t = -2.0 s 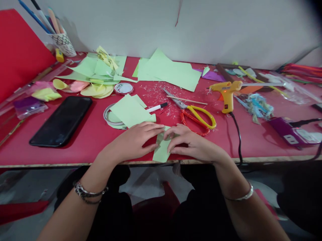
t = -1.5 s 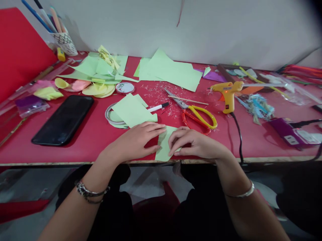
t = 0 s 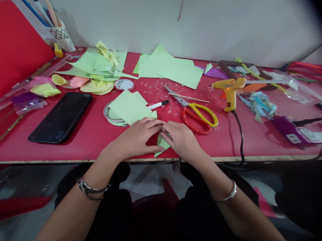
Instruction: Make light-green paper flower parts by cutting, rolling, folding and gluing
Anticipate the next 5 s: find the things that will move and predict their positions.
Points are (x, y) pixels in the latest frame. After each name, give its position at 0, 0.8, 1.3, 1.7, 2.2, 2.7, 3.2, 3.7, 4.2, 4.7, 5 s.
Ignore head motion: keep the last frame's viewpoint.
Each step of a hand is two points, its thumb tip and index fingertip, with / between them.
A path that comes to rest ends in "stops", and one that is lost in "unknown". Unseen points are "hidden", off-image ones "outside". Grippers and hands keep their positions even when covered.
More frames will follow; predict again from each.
light-green folding paper: (163, 143) (163, 141) (163, 142) (165, 140) (164, 139) (164, 140) (165, 140) (167, 136) (169, 136) (164, 131) (170, 140)
left hand: (164, 149)/(167, 129) (164, 153)/(166, 129) (163, 154)/(167, 128) (161, 155)/(167, 126) (162, 156)/(167, 128) (158, 156)/(163, 133) (158, 157)/(164, 131) (157, 156)/(164, 132) (156, 160)/(165, 131) (162, 146)/(164, 133) (162, 131)/(163, 133)
right hand: (161, 132)/(163, 135) (162, 131)/(163, 134) (162, 131)/(163, 134) (166, 133)/(169, 137) (166, 133)/(169, 137) (165, 133)/(170, 137) (158, 151)/(161, 128) (175, 139)/(175, 122) (178, 142)/(174, 129) (174, 135)/(168, 135) (171, 137)/(170, 141)

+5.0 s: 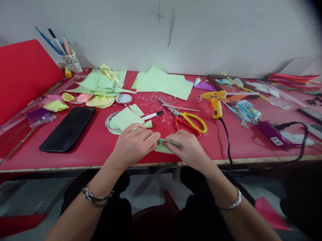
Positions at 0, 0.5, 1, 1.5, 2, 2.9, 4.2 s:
light-green folding paper: (163, 145) (168, 144) (167, 135) (161, 144) (162, 140) (160, 139) (159, 141)
left hand: (155, 138)/(156, 139) (148, 132)/(147, 137) (158, 134)/(158, 137) (162, 158)/(162, 143) (159, 148)/(156, 147) (154, 157)/(157, 150) (146, 150)/(149, 149)
right hand: (163, 143)/(163, 146) (174, 137)/(174, 143) (171, 140)/(170, 136) (170, 148)/(166, 145) (164, 146)/(165, 149) (161, 143)/(161, 142) (168, 144)/(164, 134)

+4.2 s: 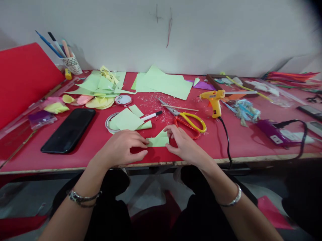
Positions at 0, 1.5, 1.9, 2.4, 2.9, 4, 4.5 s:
light-green folding paper: (158, 141) (164, 138) (166, 141) (167, 137) (166, 140) (160, 127) (163, 128)
left hand: (146, 150)/(148, 149) (159, 135)/(160, 137) (156, 133)/(154, 136) (158, 131)/(158, 134) (160, 135)/(155, 144) (158, 128)/(152, 136) (157, 130)/(158, 129)
right hand: (168, 144)/(163, 134) (170, 134)/(166, 131) (166, 135)/(167, 142) (173, 130)/(171, 136) (175, 133)/(174, 138) (182, 123)/(179, 123) (174, 123)/(177, 132)

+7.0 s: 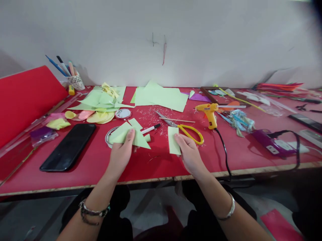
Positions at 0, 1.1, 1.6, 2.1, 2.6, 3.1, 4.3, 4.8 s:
light-green folding paper: (132, 137) (111, 136) (110, 138) (140, 148) (161, 148) (160, 152) stops
small light-green paper strip: (174, 140) (117, 101) hidden hidden hidden hidden hidden hidden
left hand: (135, 132)/(137, 142) (117, 129)/(124, 131) (123, 133)/(120, 129) (155, 149)/(150, 130) (150, 151)/(147, 152) (151, 155)/(153, 157) (149, 154)/(145, 161) (149, 154)/(144, 160)
right hand: (174, 135)/(175, 147) (114, 96)/(116, 98) (113, 98)/(109, 98) (147, 152)/(142, 145) (174, 148)/(169, 147) (170, 156)/(165, 158) (164, 150)/(170, 158) (164, 149)/(170, 157)

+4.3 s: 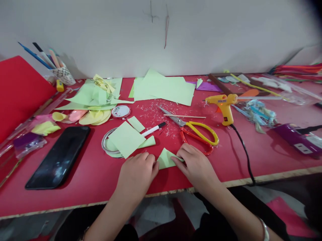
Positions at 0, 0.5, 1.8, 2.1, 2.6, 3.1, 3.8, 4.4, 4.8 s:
light-green folding paper: (167, 159) (166, 159) (165, 158) (167, 158) (171, 159) (169, 159) (169, 161) (174, 172) (184, 149)
left hand: (155, 161)/(150, 168) (154, 161)/(149, 167) (138, 185)/(143, 175) (169, 195)/(169, 167) (169, 190)/(166, 169) (171, 167)/(164, 147) (173, 162)/(168, 139) (167, 161)/(166, 163) (153, 148)/(156, 148)
right hand: (172, 155)/(179, 163) (172, 154)/(179, 161) (173, 155)/(179, 159) (173, 154)/(179, 159) (183, 162)/(182, 157) (191, 162)/(184, 158) (189, 161)/(181, 157) (181, 163)/(179, 168) (199, 145)/(196, 152)

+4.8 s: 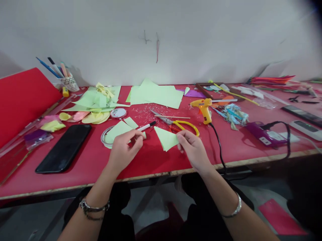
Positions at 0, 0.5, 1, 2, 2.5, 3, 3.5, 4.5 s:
light-green folding paper: (167, 139) (156, 140) (160, 144) (160, 142) (161, 144) (164, 142) (162, 141) (160, 140)
left hand: (142, 137)/(145, 138) (157, 144)/(159, 137) (153, 142)/(154, 150) (156, 146)/(157, 135) (161, 148)/(160, 137) (162, 144)/(160, 144) (161, 145)/(159, 144) (159, 143)/(158, 142)
right hand: (177, 135)/(176, 141) (158, 154)/(158, 139) (167, 142)/(165, 136) (166, 145)/(165, 145) (163, 149)/(164, 149) (162, 148)/(164, 137) (161, 147)/(162, 145) (165, 147)/(173, 139)

